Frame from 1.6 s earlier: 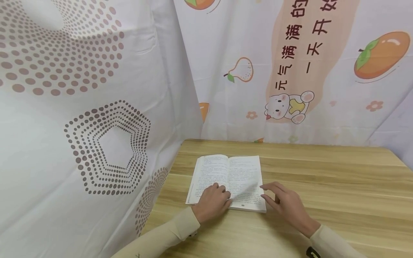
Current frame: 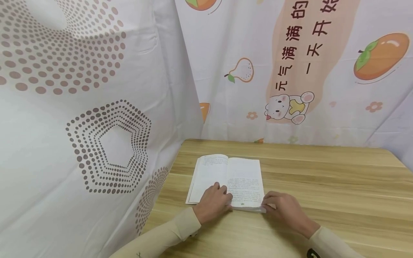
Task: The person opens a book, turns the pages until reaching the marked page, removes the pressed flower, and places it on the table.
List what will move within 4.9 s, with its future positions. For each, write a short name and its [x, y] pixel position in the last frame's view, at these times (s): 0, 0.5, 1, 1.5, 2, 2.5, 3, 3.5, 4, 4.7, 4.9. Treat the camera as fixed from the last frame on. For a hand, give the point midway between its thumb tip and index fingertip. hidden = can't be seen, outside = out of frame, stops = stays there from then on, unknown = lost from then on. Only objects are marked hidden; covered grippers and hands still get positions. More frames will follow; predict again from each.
left hand: [230, 208] [229, 202] [225, 195] [227, 192] [223, 199] [228, 208] [228, 208] [227, 202] [228, 199] [229, 204] [231, 207]
right hand: [263, 209] [261, 198] [262, 200] [263, 211] [263, 210] [263, 209] [261, 206] [261, 196] [262, 208] stops

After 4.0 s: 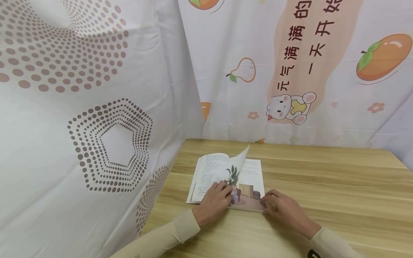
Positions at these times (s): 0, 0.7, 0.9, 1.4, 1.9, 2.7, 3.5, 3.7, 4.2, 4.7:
right hand: [263, 208] [263, 209] [263, 208] [262, 206] [262, 199] [263, 212] [264, 209] [263, 208] [263, 203] [264, 206]

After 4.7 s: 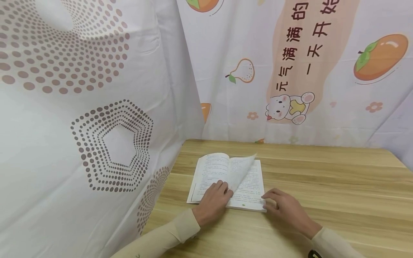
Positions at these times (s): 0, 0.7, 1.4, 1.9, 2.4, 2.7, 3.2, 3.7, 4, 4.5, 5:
left hand: [227, 198] [225, 203] [230, 207] [230, 206] [227, 196] [227, 201] [225, 202] [229, 207] [230, 207] [228, 199] [228, 199]

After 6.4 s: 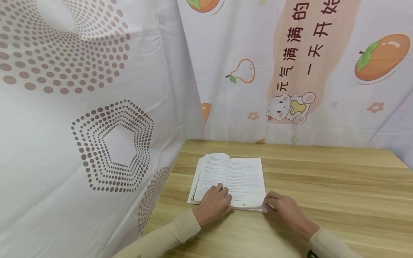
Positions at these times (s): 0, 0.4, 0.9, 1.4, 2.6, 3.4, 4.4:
left hand: [229, 208] [230, 208] [227, 198] [227, 200] [225, 203] [229, 207] [226, 197]
right hand: [265, 209] [263, 207] [266, 200] [265, 206] [265, 208] [264, 204] [264, 207]

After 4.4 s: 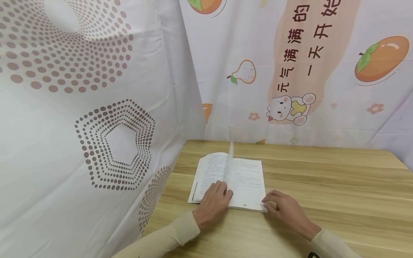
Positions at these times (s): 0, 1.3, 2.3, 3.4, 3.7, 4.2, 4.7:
left hand: [226, 196] [229, 208] [228, 199] [225, 204] [229, 207] [230, 207] [229, 202]

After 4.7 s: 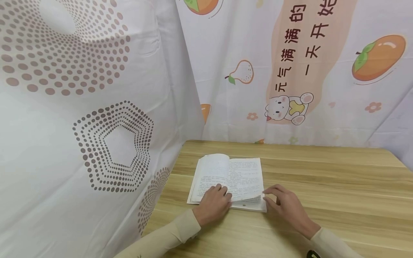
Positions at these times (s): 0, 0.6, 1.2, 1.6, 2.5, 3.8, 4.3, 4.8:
right hand: [264, 200] [264, 206] [264, 211] [264, 208] [262, 203] [264, 208] [264, 208] [263, 202]

